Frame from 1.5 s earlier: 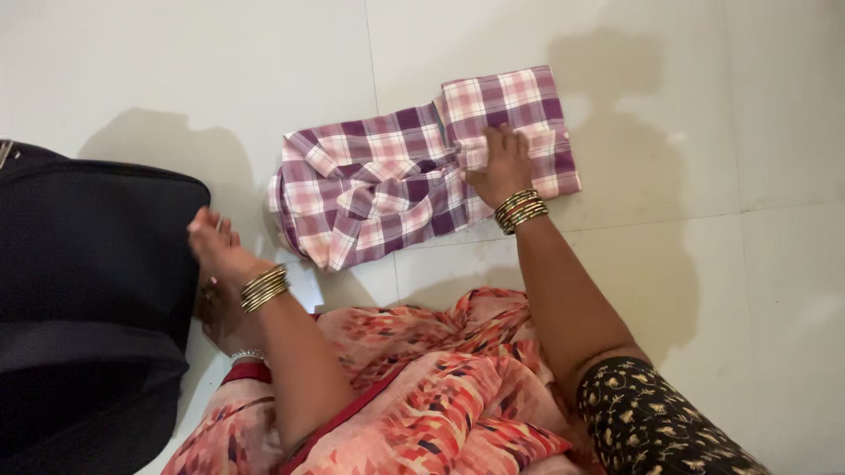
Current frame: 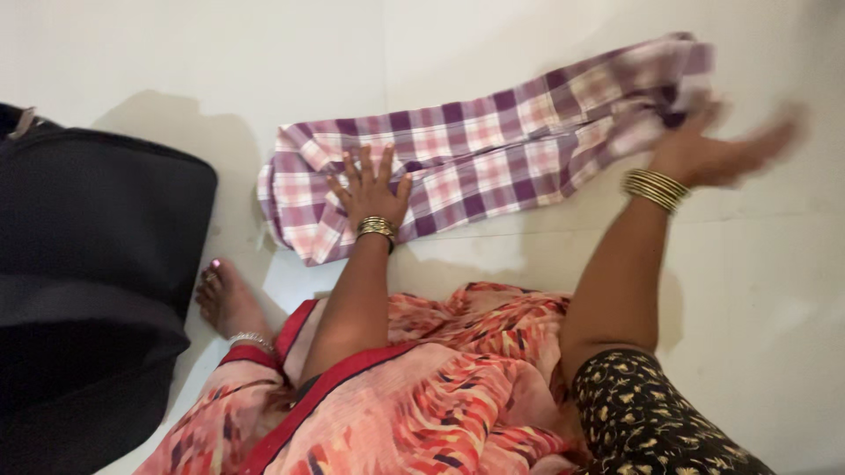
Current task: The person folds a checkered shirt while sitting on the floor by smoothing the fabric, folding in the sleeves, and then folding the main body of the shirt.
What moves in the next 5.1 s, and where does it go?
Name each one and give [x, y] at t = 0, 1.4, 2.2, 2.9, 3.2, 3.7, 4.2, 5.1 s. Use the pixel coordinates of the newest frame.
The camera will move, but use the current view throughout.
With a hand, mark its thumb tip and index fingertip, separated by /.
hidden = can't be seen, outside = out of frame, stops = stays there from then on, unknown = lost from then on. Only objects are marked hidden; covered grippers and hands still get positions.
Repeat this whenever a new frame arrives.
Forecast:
purple and pink checkered shirt: [482, 161] [456, 162] [470, 140] [468, 127] [467, 126] [465, 130] [459, 154] [467, 154]
left hand: [410, 176]/[389, 147] [402, 179]/[382, 145] [404, 149]/[388, 114] [389, 139]/[385, 132] [380, 134]/[373, 134] [388, 151]/[380, 137] [399, 226]/[403, 213] [442, 239]/[428, 193]
right hand: [719, 105]/[775, 127] [599, 154]/[646, 120] [634, 134]/[645, 122] [646, 129]/[657, 122] [634, 131]/[648, 122] [629, 127]/[635, 127] [627, 188]/[632, 182] [546, 176]/[574, 142]

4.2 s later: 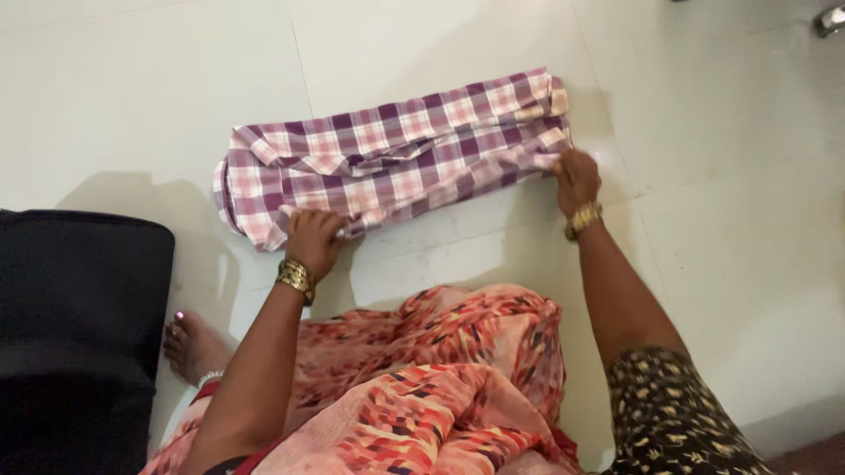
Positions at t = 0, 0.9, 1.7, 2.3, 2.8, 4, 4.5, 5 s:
purple and pink checkered shirt: [393, 158] [402, 157] [399, 177] [389, 155] [386, 158] [381, 154] [391, 148] [390, 143]
left hand: [346, 236]/[349, 223] [391, 242]/[372, 200] [386, 276]/[392, 267] [383, 252]/[354, 219] [378, 251]/[346, 201] [379, 262]/[342, 208] [359, 218]/[338, 197] [340, 98]/[334, 105]
right hand: [556, 166]/[560, 160] [480, 167]/[501, 131] [451, 233]/[459, 219] [508, 148]/[525, 138] [517, 141]/[532, 125] [539, 152]/[550, 136] [454, 177]/[457, 154] [452, 178]/[455, 150]

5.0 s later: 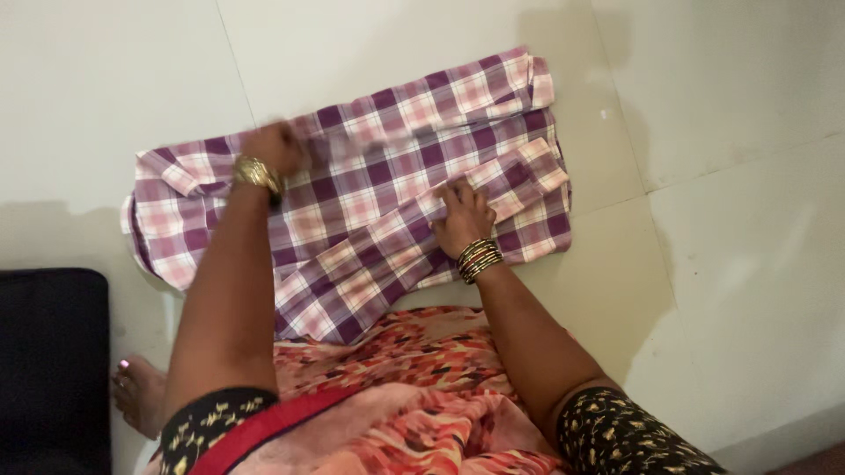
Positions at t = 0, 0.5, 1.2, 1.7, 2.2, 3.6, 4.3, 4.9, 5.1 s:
purple and pink checkered shirt: [363, 191] [357, 171] [355, 186] [361, 191] [363, 200] [351, 205] [365, 189] [363, 193] [347, 208]
left hand: [300, 142]/[295, 149] [396, 229]/[373, 187] [408, 265]/[387, 226] [421, 264]/[399, 224] [420, 270]/[400, 228] [423, 267]/[402, 227] [421, 263]/[399, 223] [421, 264]/[400, 224] [407, 226]/[394, 204]
right hand: [435, 228]/[437, 196] [436, 222]/[439, 192] [438, 227]/[448, 175] [390, 203]/[402, 150] [463, 153]/[499, 124] unknown

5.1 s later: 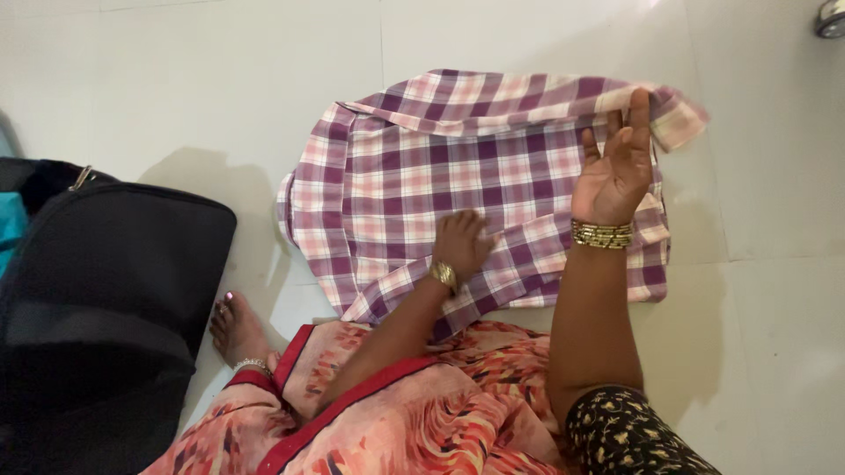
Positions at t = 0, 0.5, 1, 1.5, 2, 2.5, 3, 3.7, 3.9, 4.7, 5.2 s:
purple and pink checkered shirt: [469, 198] [470, 193] [461, 183] [462, 181] [473, 188] [464, 180] [470, 182] [473, 176] [482, 175] [453, 179] [463, 174]
left hand: [497, 237]/[489, 217] [384, 98]/[407, 92] [352, 91]/[364, 82] [333, 91]/[352, 76] [411, 164]/[396, 147] [449, 153]/[439, 133] [459, 244]/[434, 209] [454, 239]/[429, 200] [410, 213]/[391, 180] [441, 237]/[413, 201] [443, 232]/[415, 196]
right hand: [622, 133]/[643, 94] [710, 175]/[691, 131] [629, 158]/[637, 147] [621, 175]/[637, 177] [575, 194]/[589, 175] [548, 198]/[553, 184] [537, 233]/[552, 175] [449, 218]/[456, 182] [450, 213]/[459, 178] [466, 204]/[478, 172] [550, 178]/[580, 152]

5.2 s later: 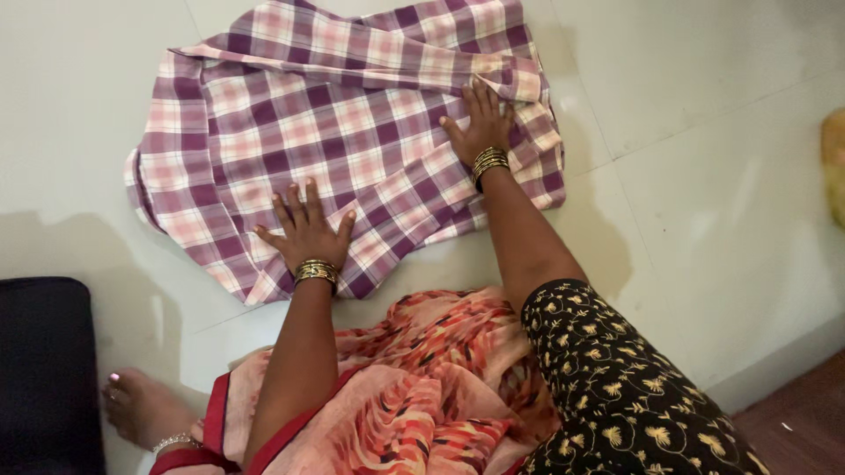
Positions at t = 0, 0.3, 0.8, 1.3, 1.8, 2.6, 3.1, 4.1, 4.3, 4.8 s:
purple and pink checkered shirt: [354, 142] [354, 140] [362, 145] [352, 160] [368, 158] [361, 154] [363, 141] [361, 147] [355, 157] [353, 162]
left hand: [352, 212]/[309, 182] [351, 213]/[308, 182] [352, 213]/[311, 178] [356, 245]/[320, 203] [304, 306]/[292, 272] [263, 241]/[259, 241] [253, 213]/[245, 218] [246, 209]/[240, 214] [249, 220]/[239, 215] [365, 214]/[338, 184]
right hand: [446, 120]/[467, 85] [473, 113]/[501, 91] [471, 125]/[484, 113] [484, 165]/[497, 132] [553, 240]/[570, 204] [559, 156]/[563, 154] [542, 136]/[555, 140] [557, 139]/[563, 147] [550, 146]/[557, 151] [554, 145]/[559, 150]

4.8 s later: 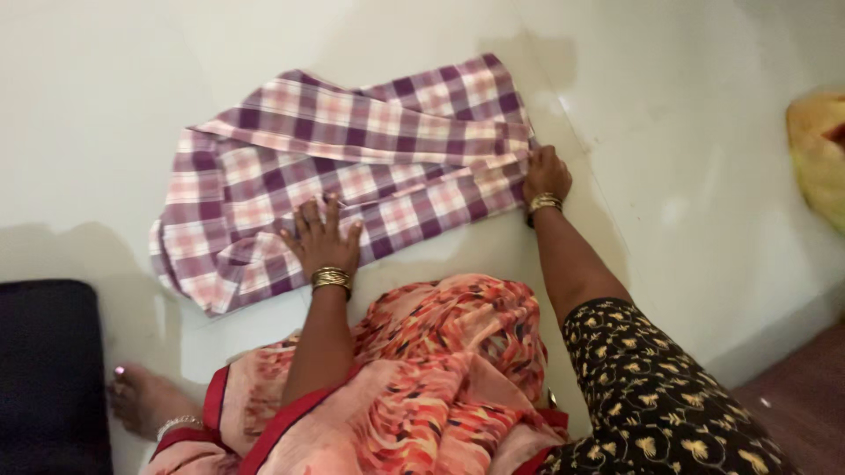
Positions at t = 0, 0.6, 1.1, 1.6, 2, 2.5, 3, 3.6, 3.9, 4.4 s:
purple and pink checkered shirt: [346, 174] [341, 185] [350, 182] [336, 184] [339, 194] [347, 195] [349, 202] [360, 195] [350, 193] [361, 192]
left hand: [358, 222]/[332, 195] [362, 229]/[336, 204] [360, 229]/[335, 201] [324, 212]/[313, 205] [228, 157]/[203, 132] [221, 173]/[226, 165] [287, 204]/[279, 193] [341, 209]/[321, 187] [323, 237]/[303, 225] [304, 237]/[291, 226]
right hand: [534, 154]/[540, 158] [370, 180]/[373, 148] [453, 141]/[468, 118] [465, 119]/[465, 102] [467, 115]/[443, 63] [486, 99]/[483, 95] [497, 137]/[497, 131] [481, 155]/[477, 146] [476, 164]/[468, 158] [459, 180]/[445, 163]

